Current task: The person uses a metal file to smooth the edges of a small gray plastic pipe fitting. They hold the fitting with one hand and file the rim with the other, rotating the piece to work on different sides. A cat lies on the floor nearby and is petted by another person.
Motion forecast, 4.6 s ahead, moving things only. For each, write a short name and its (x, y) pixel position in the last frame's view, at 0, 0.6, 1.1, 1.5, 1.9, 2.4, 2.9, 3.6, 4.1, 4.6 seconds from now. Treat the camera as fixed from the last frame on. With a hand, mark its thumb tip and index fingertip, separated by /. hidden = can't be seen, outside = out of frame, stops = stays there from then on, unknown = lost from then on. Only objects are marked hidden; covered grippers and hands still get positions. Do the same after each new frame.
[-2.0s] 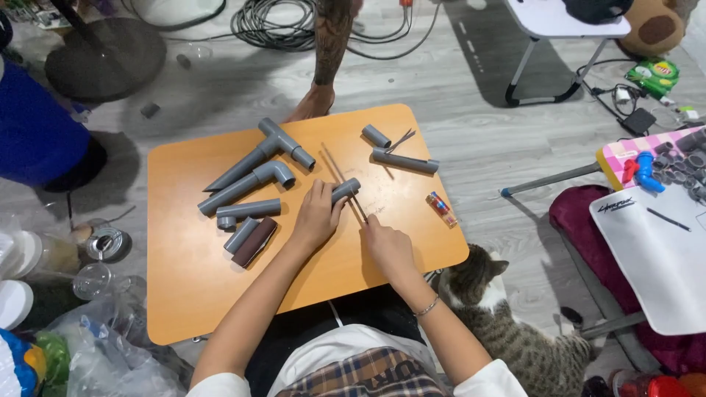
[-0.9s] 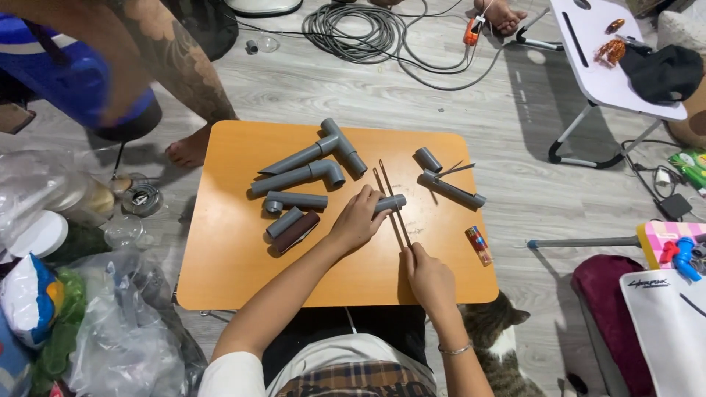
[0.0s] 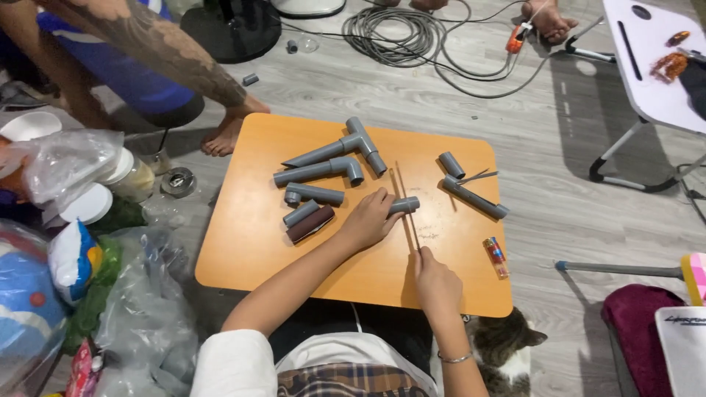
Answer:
short gray plastic pipe: (403, 206) (405, 206) (403, 205) (406, 205) (406, 205) (408, 207) (418, 224) stops
left hand: (402, 216)/(394, 203) (402, 219)/(399, 202) (403, 217)/(395, 202) (403, 215)/(396, 202) (404, 214)/(397, 201) (406, 218)/(401, 202) (414, 236)/(413, 221) stops
right hand: (413, 255)/(420, 259) (416, 250)/(421, 255) (418, 244)/(424, 245) (414, 252)/(420, 257) (420, 265)/(423, 273) (417, 256)/(420, 264) (423, 251)/(427, 260) (423, 246)/(426, 255) (424, 248)/(428, 257) (421, 254)/(427, 263)

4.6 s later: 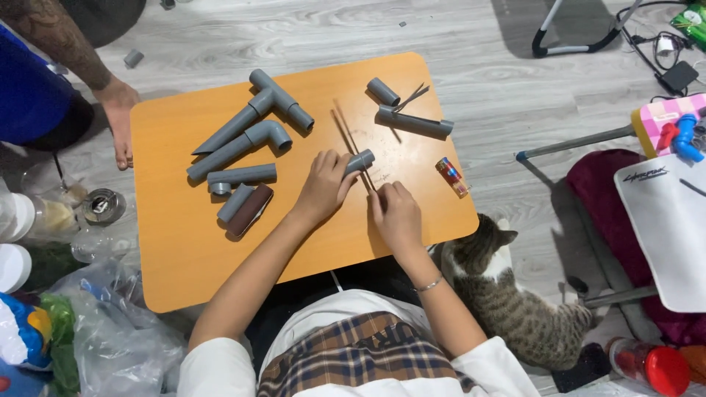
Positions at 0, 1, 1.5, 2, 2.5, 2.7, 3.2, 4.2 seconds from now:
short gray plastic pipe: (359, 163) (359, 159) (355, 149) (352, 150) (357, 158) (348, 153) (359, 169) (362, 172)
long flat metal file with black handle: (354, 148) (356, 143) (361, 162) (361, 159) (354, 147) (347, 143) (349, 133) (357, 140)
left hand: (360, 175)/(352, 159) (362, 169)/(353, 155) (353, 160)/(346, 145) (354, 163)/(347, 146) (357, 171)/(351, 155) (349, 163)/(341, 151) (359, 181)/(353, 165) (361, 181)/(358, 165)
right hand: (370, 194)/(379, 200) (373, 194)/(380, 200) (372, 212)/(379, 222) (379, 204)/(385, 214) (375, 189)/(381, 199) (368, 189)/(374, 195) (366, 182)/(372, 189) (370, 190)/(375, 197)

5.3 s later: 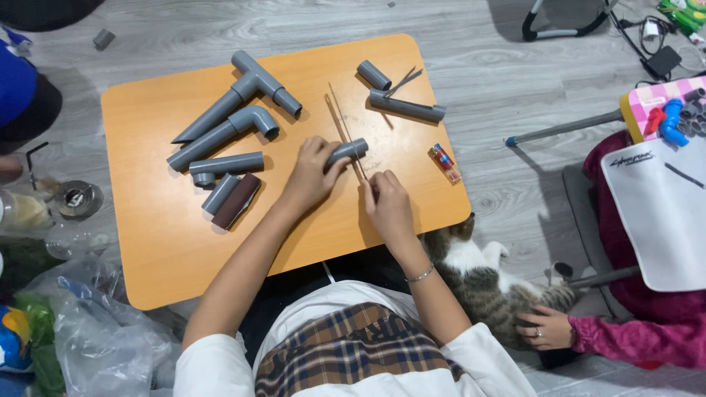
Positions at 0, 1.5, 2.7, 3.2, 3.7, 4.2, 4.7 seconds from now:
short gray plastic pipe: (347, 151) (333, 133) (338, 139) (341, 135) (340, 135) (342, 138) (350, 140)
long flat metal file with black handle: (347, 132) (341, 138) (348, 150) (350, 148) (351, 146) (352, 154) (359, 155)
left hand: (349, 163)/(342, 149) (337, 149)/(326, 131) (340, 153)/(332, 139) (341, 146)/(332, 133) (343, 147)/(334, 132) (344, 150)/(334, 135) (342, 156)/(342, 139)
right hand: (364, 182)/(369, 190) (370, 186)/(374, 182) (368, 203)/(370, 200) (366, 203)/(370, 200) (370, 200)/(373, 198) (367, 204)/(373, 203) (378, 208)/(380, 202)

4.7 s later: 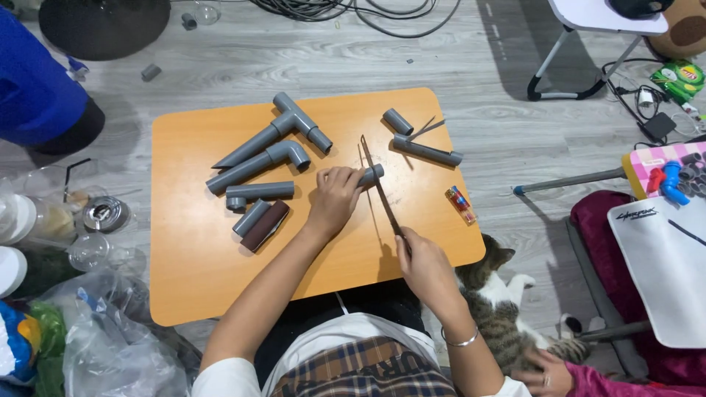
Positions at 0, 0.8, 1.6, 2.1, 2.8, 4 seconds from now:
short gray plastic pipe: (370, 175) (369, 191) (369, 187) (364, 190) stops
long flat metal file with black handle: (381, 189) (342, 34) (391, 193) (380, 198) (378, 199) (373, 195)
left hand: (361, 190)/(363, 174) (369, 204)/(366, 185) (368, 201)/(363, 183) (367, 203)/(357, 186) (366, 202)/(362, 188) (365, 197)/(357, 185)
right hand: (396, 238)/(397, 233) (351, 99)/(339, 96) (403, 244)/(399, 237) (397, 252)/(397, 245) (396, 252)/(398, 259) (390, 245)/(398, 252)

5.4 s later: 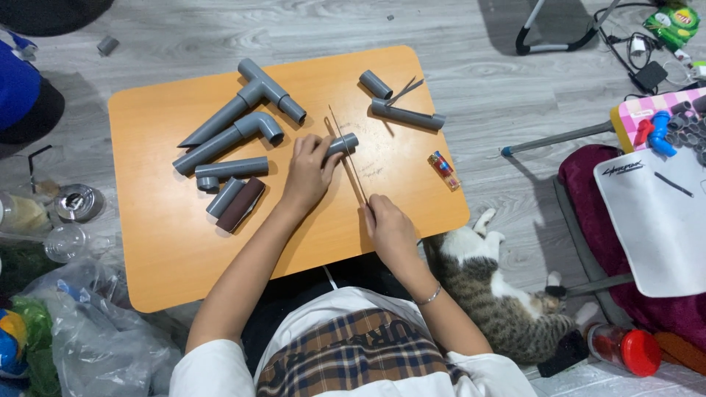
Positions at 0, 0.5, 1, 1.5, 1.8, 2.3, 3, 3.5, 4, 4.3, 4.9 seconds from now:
short gray plastic pipe: (341, 146) (338, 143) (341, 142) (353, 155) (348, 145) (335, 140) (340, 143) (323, 156) (333, 158) (330, 152) (332, 149)
long flat metal file with black handle: (347, 156) (347, 161) (346, 149) (355, 146) (353, 149) (349, 159) (347, 142) (332, 161) (335, 156) (315, 133) (322, 135)
left hand: (341, 156)/(332, 139) (337, 154)/(330, 136) (341, 154)/(332, 137) (353, 168)/(347, 149) (338, 152)/(331, 136) (344, 152)/(337, 136) (342, 157)/(329, 138) (326, 170)/(319, 172) (331, 171)/(323, 167) (333, 167)/(326, 158) (333, 162)/(329, 156)
right hand: (363, 206)/(372, 221) (360, 214)/(370, 230) (358, 206)/(368, 221) (369, 198)/(376, 217) (371, 204)/(377, 218) (372, 212)/(379, 223) (375, 197)/(370, 202) (369, 203)/(372, 197) (366, 211)/(376, 216) (369, 197)/(366, 193) (379, 202)/(374, 195)

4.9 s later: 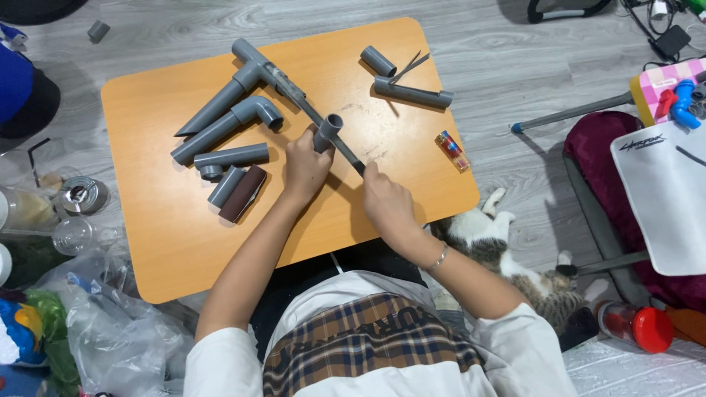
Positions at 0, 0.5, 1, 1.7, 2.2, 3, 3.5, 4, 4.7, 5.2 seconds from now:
short gray plastic pipe: (327, 131) (344, 146) (334, 135) (341, 143) (338, 141) (297, 115) (312, 126) (343, 143) (306, 121) (306, 123)
long flat metal file with black handle: (314, 117) (321, 109) (313, 108) (323, 111) (328, 119) (327, 144) (327, 142) (333, 120) (345, 168) (348, 165)
left hand: (328, 145)/(324, 138) (339, 156)/(333, 142) (338, 150)/(331, 140) (337, 153)/(328, 139) (334, 160)/(329, 145) (296, 133)/(291, 135) (315, 144)/(309, 138) (347, 162)/(340, 156) (307, 132)/(301, 131) (308, 131)/(301, 130)
right hand: (377, 186)/(372, 178) (377, 188)/(372, 185) (369, 181)/(370, 164) (370, 190)/(370, 173) (374, 198)/(376, 179) (380, 214)/(381, 196) (373, 212)/(374, 198) (372, 199)/(377, 185) (398, 237)/(401, 228) (399, 230)/(399, 220)

